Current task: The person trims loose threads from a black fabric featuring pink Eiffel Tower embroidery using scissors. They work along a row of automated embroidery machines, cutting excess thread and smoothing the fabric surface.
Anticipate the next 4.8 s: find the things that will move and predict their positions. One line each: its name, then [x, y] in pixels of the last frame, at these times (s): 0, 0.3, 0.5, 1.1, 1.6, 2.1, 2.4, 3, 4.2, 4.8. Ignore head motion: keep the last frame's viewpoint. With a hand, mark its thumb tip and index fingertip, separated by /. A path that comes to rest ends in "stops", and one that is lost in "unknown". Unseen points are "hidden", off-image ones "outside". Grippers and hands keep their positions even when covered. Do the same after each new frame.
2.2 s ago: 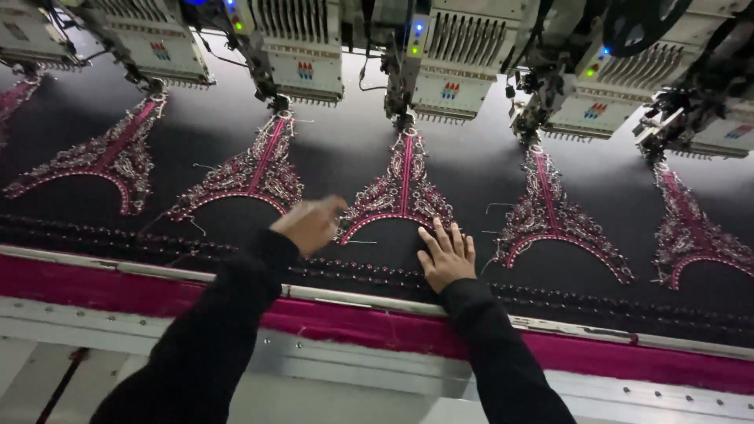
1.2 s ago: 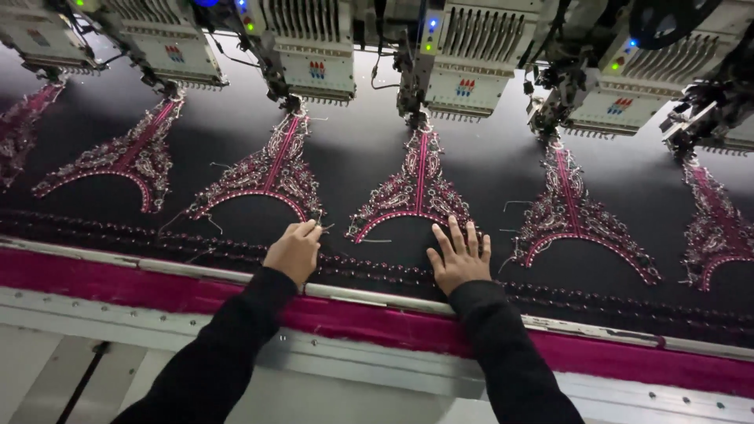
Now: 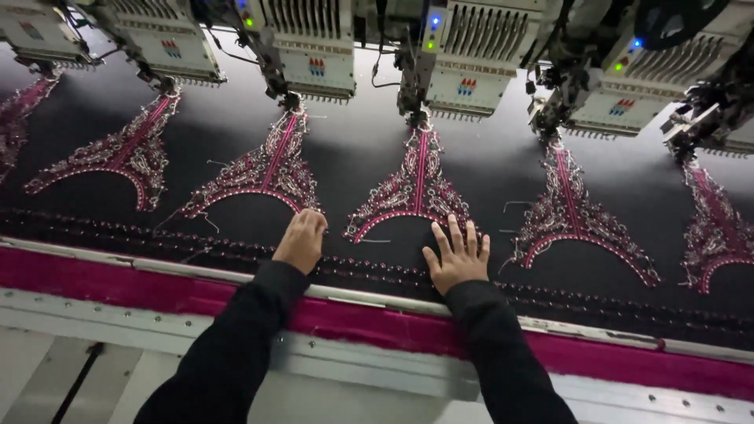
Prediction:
left hand: [322, 228]/[324, 226] [320, 229]/[325, 228] [280, 223]/[284, 222] [385, 244]/[380, 241] [376, 230]/[374, 229] [328, 220]/[326, 215] [373, 207]/[365, 203] [389, 198]/[391, 204] [222, 243]/[228, 244] [288, 262]/[284, 240]
right hand: [425, 250]/[434, 225] [424, 251]/[435, 226] [425, 251]/[436, 225] [424, 252]/[436, 226] [421, 251]/[434, 226] [418, 251]/[432, 224] [411, 252]/[423, 225] [410, 252]/[423, 223] [302, 265]/[310, 230] [302, 264]/[309, 229]

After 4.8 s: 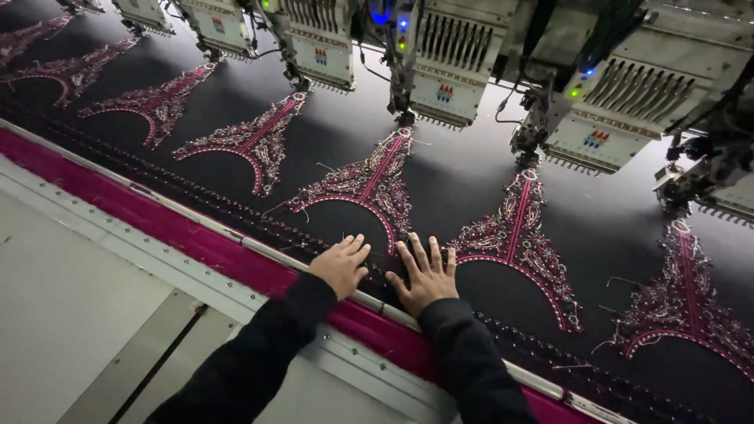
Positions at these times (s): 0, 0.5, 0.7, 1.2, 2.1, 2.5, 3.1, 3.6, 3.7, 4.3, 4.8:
left hand: [370, 270]/[370, 247] [282, 220]/[268, 206] [273, 210]/[270, 211] [277, 205]/[269, 201] [290, 217]/[291, 222] [365, 261]/[357, 250] [293, 214]/[296, 206] [298, 198]/[298, 196] [296, 196]/[293, 194] [304, 193]/[298, 198] [296, 196]/[293, 201]
right hand: [387, 276]/[399, 244] [386, 276]/[400, 244] [386, 275]/[399, 244] [386, 275]/[399, 244] [387, 275]/[400, 244] [401, 271]/[406, 242] [400, 271]/[412, 242] stops

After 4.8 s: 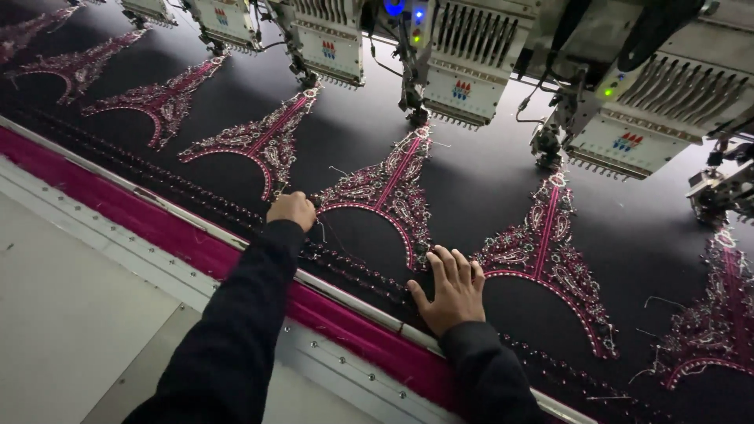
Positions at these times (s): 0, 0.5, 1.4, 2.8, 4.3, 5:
clump of loose pink thread: [344, 255] [344, 255] [344, 255] hidden [323, 233] [318, 224]
left hand: [305, 202]/[302, 206] [334, 226]/[321, 206] [332, 202]/[329, 196] [348, 245]/[350, 245] [317, 215]/[313, 213] [322, 219]/[312, 213]

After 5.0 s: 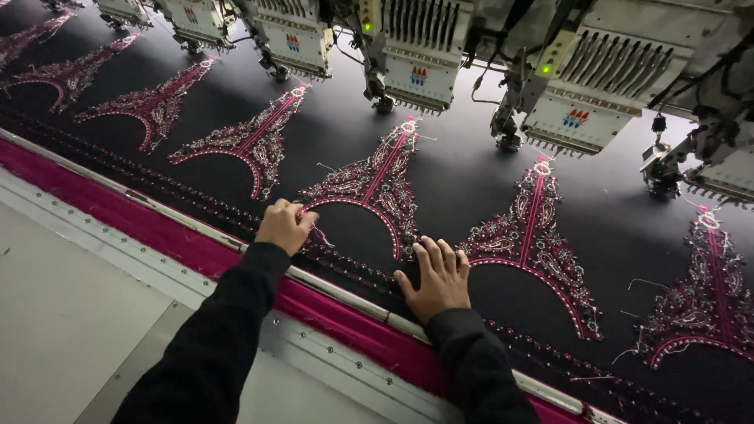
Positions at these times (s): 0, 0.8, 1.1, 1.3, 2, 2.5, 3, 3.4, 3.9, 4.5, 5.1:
clump of loose pink thread: [307, 221] [298, 209] [295, 205] [313, 233] [327, 233] [338, 233] [343, 238] [378, 248] [384, 263] [443, 229] [494, 200]
left hand: [311, 216]/[301, 211] [290, 205]/[292, 206] [291, 203]/[298, 204] [303, 244]/[309, 236] [283, 242]/[282, 233] [338, 241]/[342, 238] [341, 242]/[340, 242] [381, 258]/[373, 254] [380, 249]/[377, 242] [482, 281]/[477, 281] [500, 185]/[503, 184]
right hand: [397, 275]/[416, 246] [399, 276]/[416, 247] [399, 276]/[417, 247] [399, 276]/[418, 247] [399, 276]/[417, 248] [399, 273]/[415, 247] [397, 275]/[414, 245] [397, 278]/[414, 247] [397, 283]/[415, 250] [492, 271]/[513, 240] [506, 231]/[529, 208]

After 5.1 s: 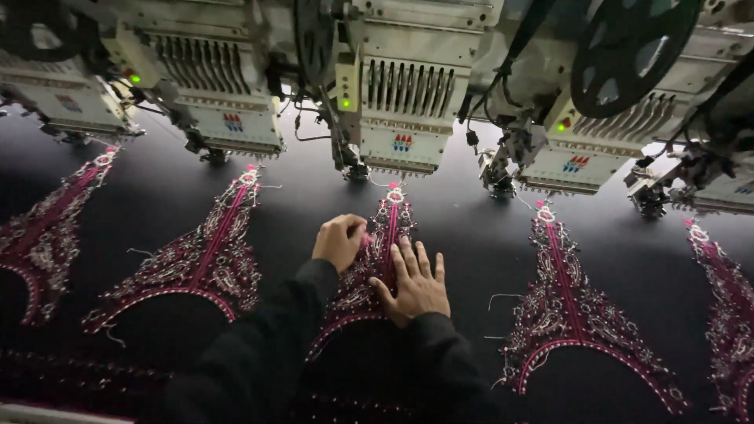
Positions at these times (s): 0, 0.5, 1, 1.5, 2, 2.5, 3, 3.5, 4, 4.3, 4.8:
clump of loose pink thread: [366, 239] [370, 210] [374, 186] [372, 172] [383, 228] hidden hidden hidden hidden hidden hidden
left hand: [363, 226]/[366, 224] [367, 190]/[365, 191] [366, 172]/[367, 173] [369, 160]/[374, 163] [377, 220]/[383, 214] [383, 272]/[396, 244] [384, 317]/[395, 303] [395, 350]/[410, 340] outside outside unknown
right hand: [371, 282]/[393, 247] [362, 249]/[385, 217] [362, 251]/[386, 217] [362, 248]/[385, 217] [373, 253]/[399, 214] [397, 259]/[400, 242] [395, 307]/[399, 261] [404, 364]/[410, 371] outside outside unknown

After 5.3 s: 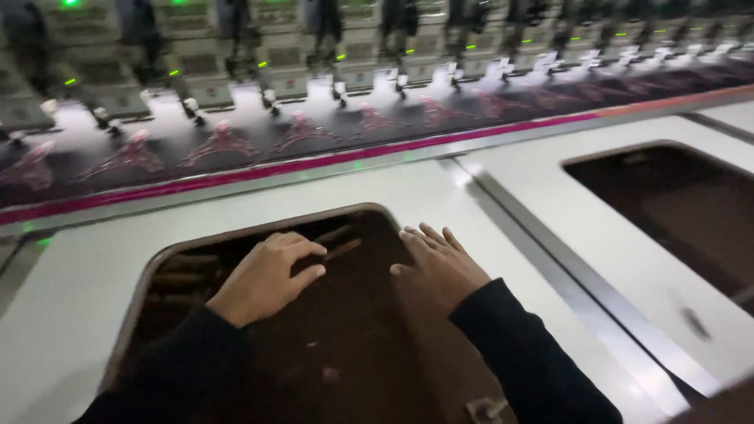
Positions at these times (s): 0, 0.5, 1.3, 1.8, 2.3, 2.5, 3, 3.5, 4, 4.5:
left hand: [321, 267]/[324, 257] outside/[749, 355] outside outside outside outside outside outside outside outside
right hand: [387, 268]/[401, 236] outside outside outside outside outside outside outside outside outside

